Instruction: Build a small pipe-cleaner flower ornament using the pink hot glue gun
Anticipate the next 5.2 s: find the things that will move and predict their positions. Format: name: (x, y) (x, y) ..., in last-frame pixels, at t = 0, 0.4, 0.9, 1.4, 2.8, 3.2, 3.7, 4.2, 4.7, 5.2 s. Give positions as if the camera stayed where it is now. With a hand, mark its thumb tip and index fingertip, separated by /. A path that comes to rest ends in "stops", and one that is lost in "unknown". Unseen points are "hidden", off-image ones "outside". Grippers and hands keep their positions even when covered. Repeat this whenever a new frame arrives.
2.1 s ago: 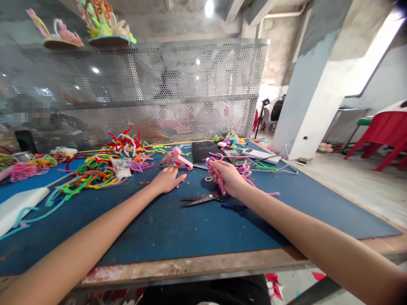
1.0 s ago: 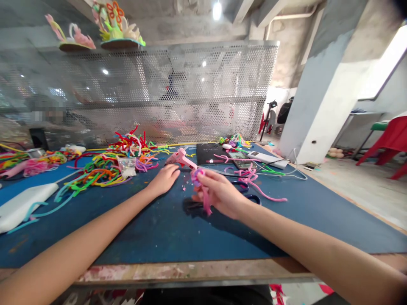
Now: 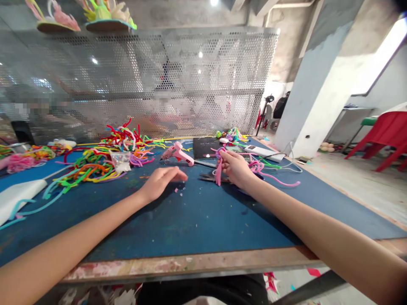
left hand: (180, 170)/(188, 178) (197, 198)/(198, 184) (184, 176)/(190, 182) (185, 177)/(194, 179) (192, 173)/(190, 174) (187, 176)/(188, 179) (191, 178)/(194, 176) (190, 176)/(188, 177) (190, 175)/(189, 176) (189, 176)/(192, 177)

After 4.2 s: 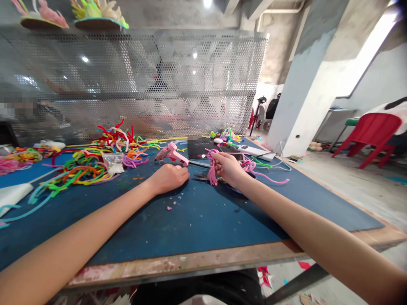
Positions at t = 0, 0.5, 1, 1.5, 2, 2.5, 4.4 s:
left hand: (184, 176)/(182, 178) (185, 175)/(183, 176) (183, 176)/(187, 177) (186, 176)/(184, 176) (183, 169)/(183, 174) (184, 187)/(193, 196) (95, 172)/(114, 174)

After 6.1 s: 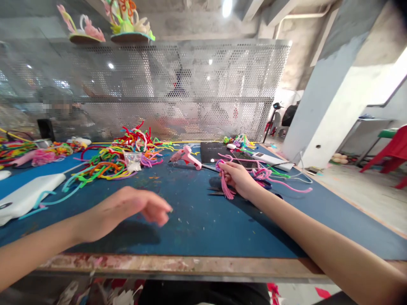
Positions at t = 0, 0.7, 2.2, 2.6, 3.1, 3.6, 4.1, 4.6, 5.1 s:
pink pipe-cleaner flower ornament with tassel: (223, 176) (224, 175) (210, 175) (210, 175) (210, 177) (209, 175) (216, 181) (212, 173) (183, 144)
left hand: (148, 194)/(168, 210) (189, 296)/(217, 237) (209, 171)/(208, 167) (211, 172)/(211, 162) (212, 176)/(211, 169) (209, 168)/(210, 168) (217, 178)/(212, 176) (212, 170)/(208, 164) (178, 142)/(188, 148)
right hand: (218, 164)/(220, 168) (219, 163)/(222, 169) (210, 172)/(210, 175) (210, 172)/(208, 169) (212, 175)/(208, 175) (212, 165)/(209, 173) (217, 165)/(214, 166) (211, 153)/(213, 154) (180, 113)/(182, 109)

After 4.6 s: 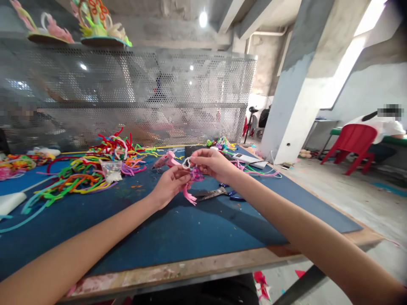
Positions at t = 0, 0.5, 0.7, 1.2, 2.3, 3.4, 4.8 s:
pink pipe-cleaner flower ornament with tassel: (193, 178) (163, 152) (175, 155) (173, 158) (181, 155) (188, 156) (183, 167)
left hand: (192, 175)/(190, 169) (158, 150)/(169, 155) (159, 155)/(165, 158) (167, 167)/(166, 170) (169, 169)/(169, 172) (181, 116)/(184, 122) (190, 125)/(186, 116)
right hand: (190, 159)/(193, 159) (157, 123)/(160, 119) (165, 132)/(166, 125) (170, 129)/(177, 136) (169, 122)/(175, 136) (177, 120)/(177, 129) (184, 137)/(184, 142)

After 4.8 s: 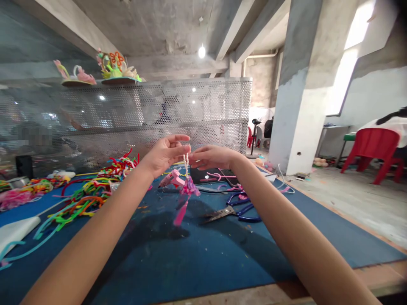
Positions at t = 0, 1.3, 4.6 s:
pink pipe-cleaner flower ornament with tassel: (187, 189) (186, 178) (215, 161)
left hand: (192, 149)/(188, 140) (181, 142)/(177, 138) (203, 200)/(202, 205)
right hand: (188, 158)/(188, 163) (170, 153)/(181, 169) (214, 158)/(213, 158)

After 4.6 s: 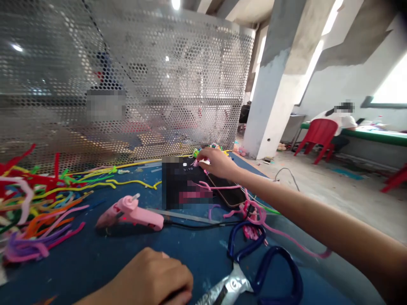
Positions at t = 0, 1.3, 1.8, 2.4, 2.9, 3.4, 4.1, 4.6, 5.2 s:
left hand: (186, 292)/(185, 299) outside outside (6, 243)/outside outside outside outside outside outside
right hand: (201, 163)/(198, 163) outside outside outside unknown

